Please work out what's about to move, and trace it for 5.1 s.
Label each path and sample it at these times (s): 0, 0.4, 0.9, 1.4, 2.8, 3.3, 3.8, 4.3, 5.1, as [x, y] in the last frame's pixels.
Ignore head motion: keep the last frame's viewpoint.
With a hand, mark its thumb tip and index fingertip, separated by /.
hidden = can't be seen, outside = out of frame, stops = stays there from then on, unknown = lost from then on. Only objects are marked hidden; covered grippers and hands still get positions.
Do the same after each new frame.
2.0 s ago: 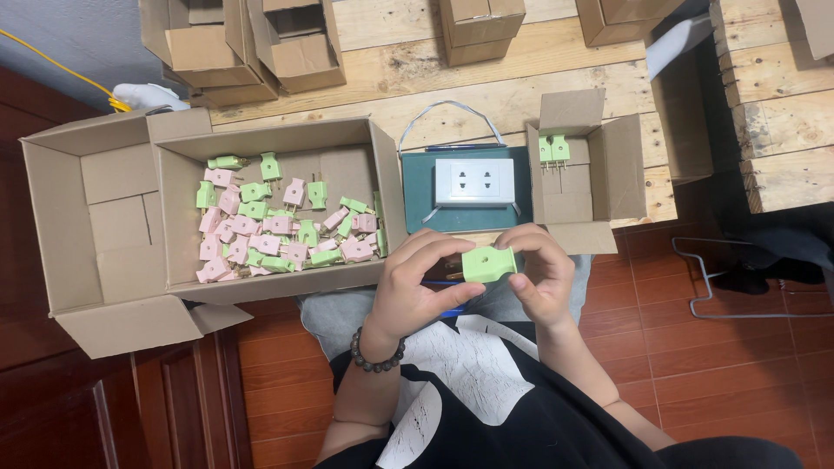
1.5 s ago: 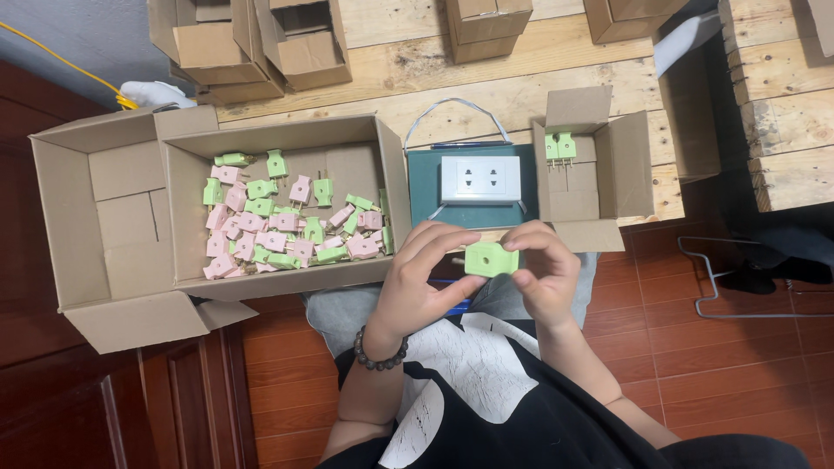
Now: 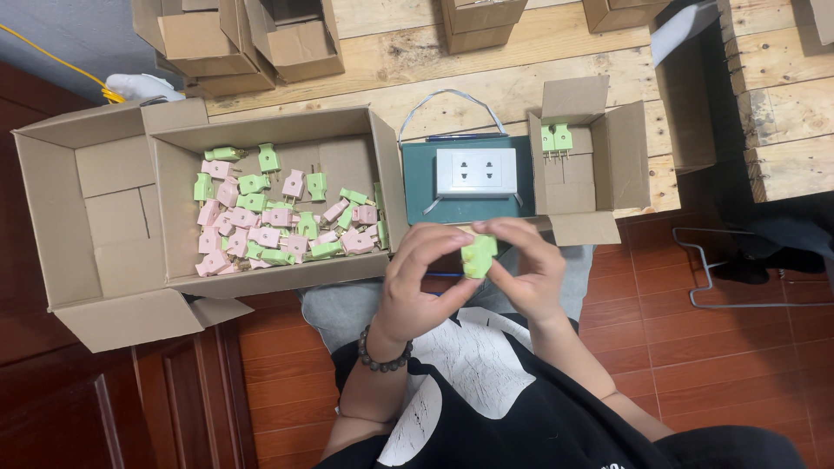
green plug: [478, 255] [487, 261] [494, 255] [486, 229] hidden hidden hidden hidden hidden
left hand: [482, 271]/[467, 235] [476, 278]/[465, 235] [483, 268]/[486, 235] [504, 243]/[491, 209] [459, 171]/[460, 175] [461, 154]/[463, 166] [470, 167]/[476, 139] [484, 165]/[489, 168] [491, 173]/[485, 159]
right hand: [479, 258]/[488, 229] [500, 271]/[507, 243] [504, 269]/[515, 249] [486, 239]/[487, 207] [452, 218]/[454, 206] [457, 209]/[473, 180] [458, 211]/[474, 179] [457, 214]/[475, 187] [458, 216]/[476, 189]

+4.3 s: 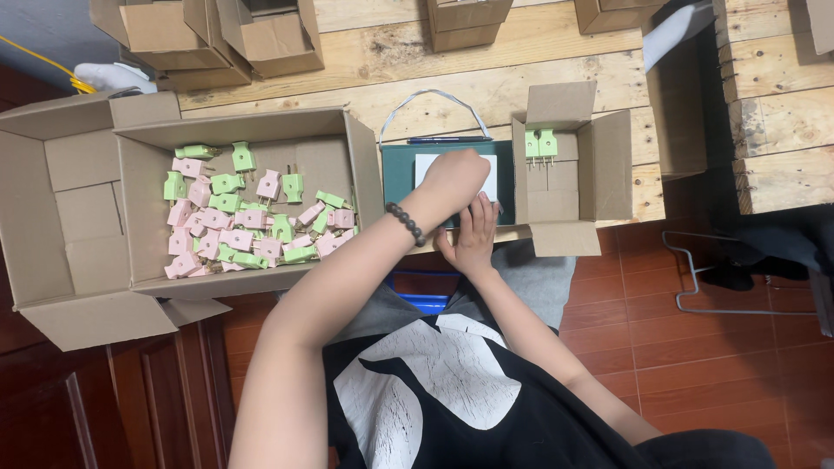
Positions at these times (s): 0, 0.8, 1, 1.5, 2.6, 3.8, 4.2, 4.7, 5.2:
green plug: hidden hidden [471, 156] hidden [461, 168] [466, 169] [443, 229] [477, 238] [574, 153]
left hand: [467, 180]/[472, 183] [474, 188]/[469, 174] [464, 164]/[471, 147] [440, 170]/[443, 174] [458, 171]/[464, 169] [479, 181]/[468, 157] [451, 247]/[435, 209] [469, 268]/[467, 220] [406, 250]/[403, 218]
right hand: [440, 227]/[458, 201] [440, 229]/[459, 203] [440, 228]/[457, 199] [439, 227]/[456, 197] [439, 227]/[456, 198] [445, 230]/[455, 204] [445, 268]/[477, 224] [470, 256]/[492, 230] [570, 161]/[582, 157]

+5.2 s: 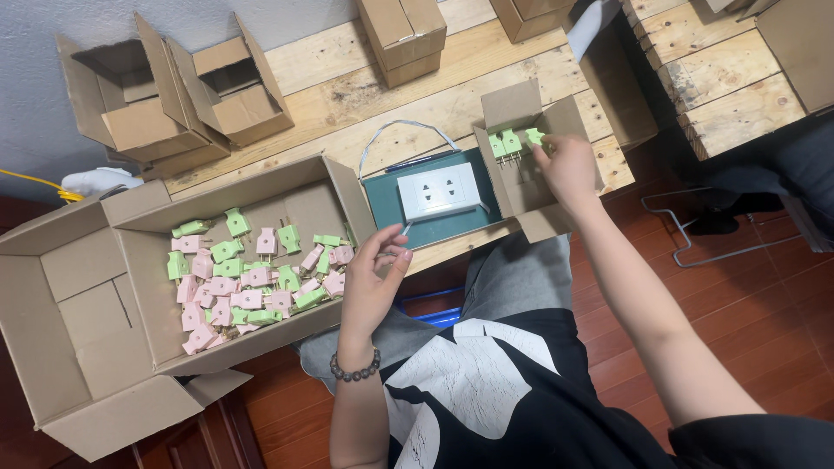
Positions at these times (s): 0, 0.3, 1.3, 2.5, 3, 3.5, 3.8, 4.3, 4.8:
green plug: [236, 223] [236, 223] [236, 223] [461, 275] [464, 275] [465, 280] [465, 284] [471, 270] [471, 270]
left hand: [409, 254]/[399, 227] [398, 258]/[392, 236] [237, 232]/[224, 235] [450, 304]/[444, 275] [449, 298]/[442, 264] [463, 316]/[442, 274] [459, 290]/[459, 263] [463, 297]/[453, 255] [462, 298]/[453, 258]
right hand: [534, 146]/[543, 140] [528, 148]/[536, 146] [543, 184]/[556, 158] [475, 280]/[472, 252] [482, 292]/[484, 264] [487, 289]/[476, 263] [471, 313]/[475, 287] [492, 282]/[488, 254] [495, 263]/[483, 246]

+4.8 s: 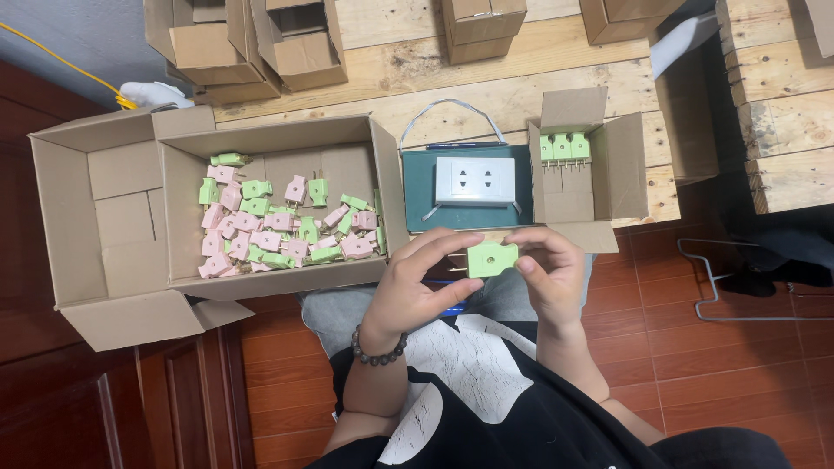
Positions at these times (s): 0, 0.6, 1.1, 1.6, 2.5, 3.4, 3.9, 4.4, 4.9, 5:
green plug: [491, 259] [491, 258] [492, 255] [487, 266] [488, 267] [486, 272] [498, 281] [494, 267] stops
left hand: [480, 280]/[482, 238] [483, 282]/[478, 241] [473, 268]/[483, 245] [476, 274]/[475, 269] [475, 281]/[476, 252] [476, 267]/[484, 244] [490, 299]/[488, 270] [479, 283]/[481, 253] [471, 271]/[489, 268] [481, 284]/[489, 266]
right hand: [520, 256]/[511, 237] [521, 261]/[516, 237] [515, 267]/[512, 241] [502, 283]/[508, 263] [497, 269]/[499, 239] [485, 301]/[506, 278] [514, 295]/[519, 267] [511, 276]/[520, 251] [508, 275]/[522, 263] [510, 264]/[515, 250]

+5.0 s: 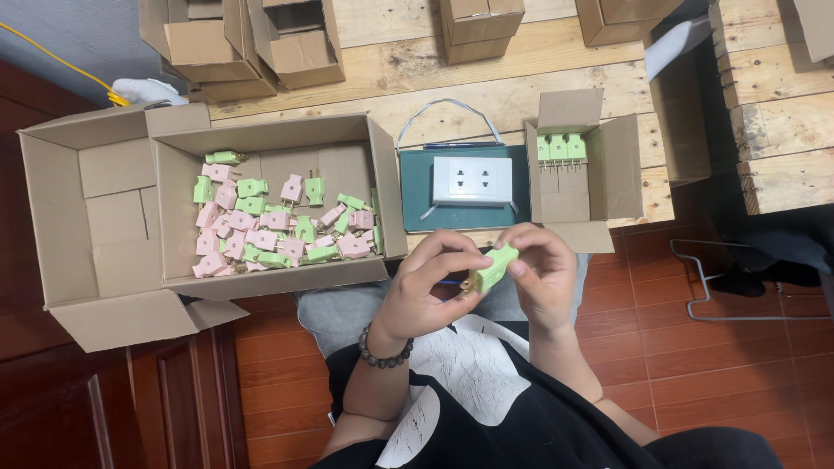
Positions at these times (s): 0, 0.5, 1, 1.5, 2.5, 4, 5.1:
green plug: [493, 268] [489, 258] [482, 268] [488, 252] [489, 257] hidden [483, 163]
left hand: [480, 281]/[489, 262] [484, 275]/[485, 246] [487, 288]/[484, 250] [475, 262]/[497, 233] [470, 265]/[470, 237] [464, 176]/[464, 180] [476, 168]/[485, 167]
right hand: [509, 262]/[514, 247] [505, 256]/[505, 231] [495, 262]/[491, 238] [490, 258]/[507, 241] [500, 276]/[501, 230] [456, 214]/[462, 198] [453, 215]/[460, 192]

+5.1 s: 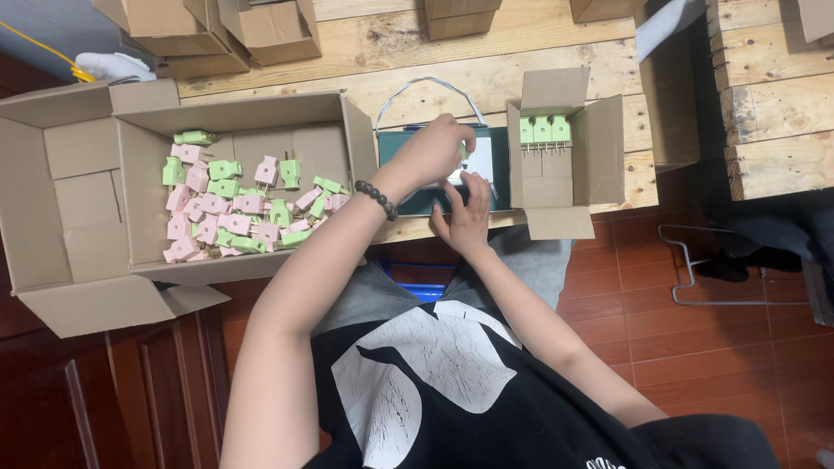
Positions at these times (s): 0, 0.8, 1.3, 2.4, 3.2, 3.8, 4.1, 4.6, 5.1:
green plug: [463, 151] hidden hidden hidden [440, 137] [462, 153] [469, 149] hidden hidden
left hand: [455, 156]/[465, 155] [468, 159]/[472, 152] [473, 165]/[471, 139] [483, 160]/[482, 164] [439, 145]/[449, 132] [431, 155]/[447, 152] [456, 166]/[465, 149] [427, 157]/[437, 157] [447, 162]/[449, 163]
right hand: [435, 204]/[441, 180] [433, 205]/[452, 194] [438, 204]/[447, 191] [439, 205]/[451, 199] [442, 204]/[443, 183] [442, 204]/[442, 182] [441, 203]/[444, 187] [441, 202]/[442, 181] [440, 206]/[447, 194]

